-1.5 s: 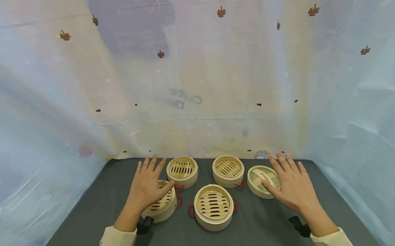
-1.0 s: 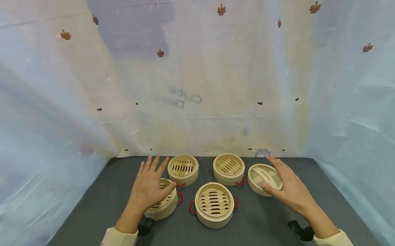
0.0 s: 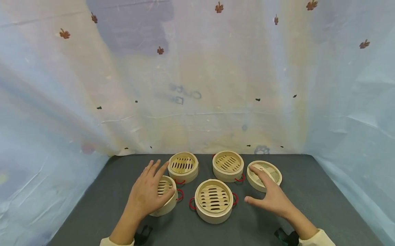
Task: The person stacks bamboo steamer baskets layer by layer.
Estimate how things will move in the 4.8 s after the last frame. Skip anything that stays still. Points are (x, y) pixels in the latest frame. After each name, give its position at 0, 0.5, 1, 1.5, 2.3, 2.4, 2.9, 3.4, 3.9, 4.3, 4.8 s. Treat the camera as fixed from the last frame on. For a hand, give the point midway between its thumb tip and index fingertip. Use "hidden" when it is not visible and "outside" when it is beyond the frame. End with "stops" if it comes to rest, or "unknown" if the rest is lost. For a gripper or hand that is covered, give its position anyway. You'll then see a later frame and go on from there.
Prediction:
left hand: (169, 176) (166, 182) (165, 188) (163, 193) (163, 203) (163, 204) (162, 208) (162, 209) (161, 207) (160, 205) (162, 201)
right hand: (245, 182) (237, 188) (232, 193) (228, 194) (226, 197) stops

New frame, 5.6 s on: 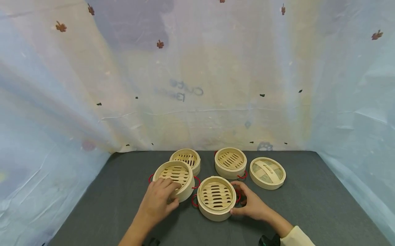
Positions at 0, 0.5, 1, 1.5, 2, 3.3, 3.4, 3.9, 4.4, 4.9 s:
bamboo steamer basket with red handles: (174, 181) (184, 184) (193, 185) (203, 184) (212, 186) (218, 189) stops
left hand: (175, 195) (187, 196) (197, 198) (208, 197) (218, 200) (223, 205) stops

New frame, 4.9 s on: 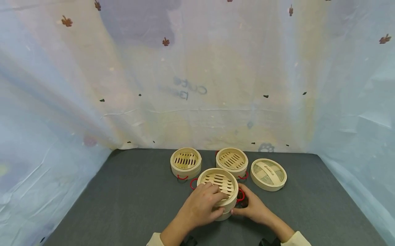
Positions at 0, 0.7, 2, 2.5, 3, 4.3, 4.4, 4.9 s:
left hand: (223, 205) (224, 204) (215, 194) (205, 183) (194, 175) (188, 170) stops
right hand: (228, 198) (229, 198) (228, 189) (227, 188) stops

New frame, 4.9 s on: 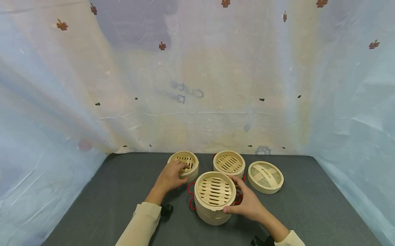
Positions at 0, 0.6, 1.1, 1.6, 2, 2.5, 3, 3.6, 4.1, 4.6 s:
bamboo steamer basket with red handles: (183, 166) (184, 166) (183, 166) (184, 166) (184, 166) (183, 167) (182, 166) (184, 162) (185, 161) (193, 160)
left hand: (185, 175) (186, 174) (186, 174) (186, 174) (186, 174) (184, 174) (183, 173) (181, 172) (178, 170) (181, 171)

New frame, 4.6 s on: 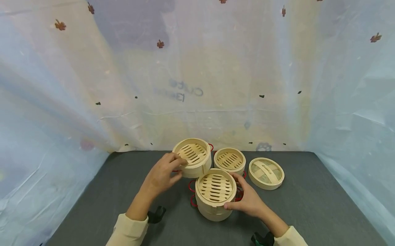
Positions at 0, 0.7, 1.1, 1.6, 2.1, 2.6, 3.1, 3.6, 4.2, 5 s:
bamboo steamer basket with red handles: (192, 158) (197, 167) (201, 172) (207, 175) (211, 178) (213, 179) stops
left hand: (182, 169) (184, 179) (185, 184) (191, 186) (194, 188) (196, 190) (197, 190) (199, 190) (202, 190) (201, 178)
right hand: (224, 188) (224, 188) (224, 188) (224, 188) (225, 188) (225, 188) (225, 189) (225, 189) (233, 189) (248, 177)

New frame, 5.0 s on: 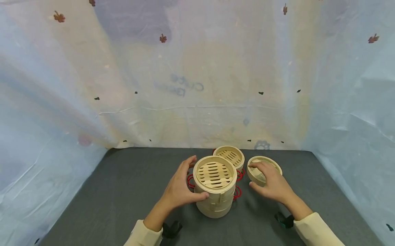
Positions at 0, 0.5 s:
right hand: (247, 175) (240, 167)

